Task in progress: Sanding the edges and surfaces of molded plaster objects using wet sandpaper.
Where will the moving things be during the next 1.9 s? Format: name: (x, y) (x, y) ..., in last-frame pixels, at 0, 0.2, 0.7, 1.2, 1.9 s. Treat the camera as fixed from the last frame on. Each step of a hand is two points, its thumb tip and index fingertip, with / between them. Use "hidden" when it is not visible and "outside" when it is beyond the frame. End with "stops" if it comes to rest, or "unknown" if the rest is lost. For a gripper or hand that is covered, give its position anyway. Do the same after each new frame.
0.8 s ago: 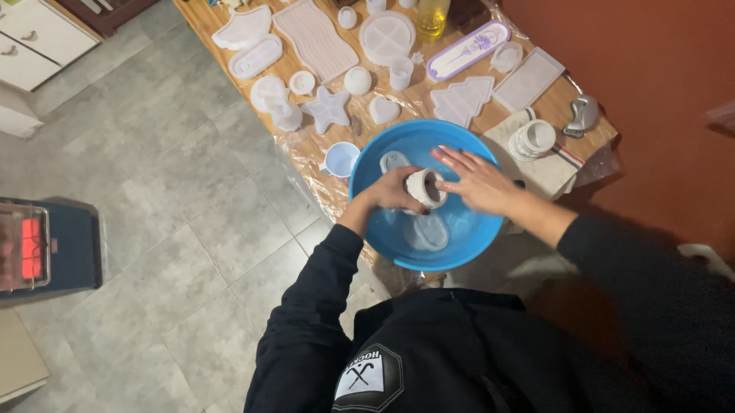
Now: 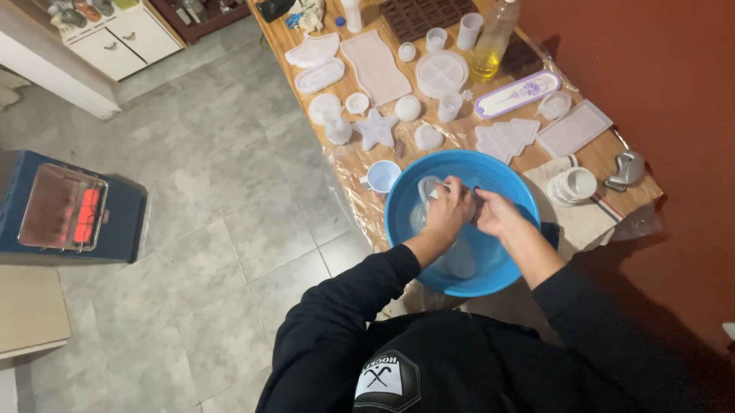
small white plaster pot: (471, 205) (465, 206) (460, 219) (529, 205) (577, 211)
left hand: (459, 200)/(459, 187) (462, 220)/(457, 188) (457, 198)/(475, 221) (474, 226)/(458, 179) (406, 210)/(405, 196)
right hand: (476, 191)/(464, 192) (473, 201)/(473, 185) (474, 207)/(469, 191) (524, 219)/(548, 187) (565, 216)/(603, 198)

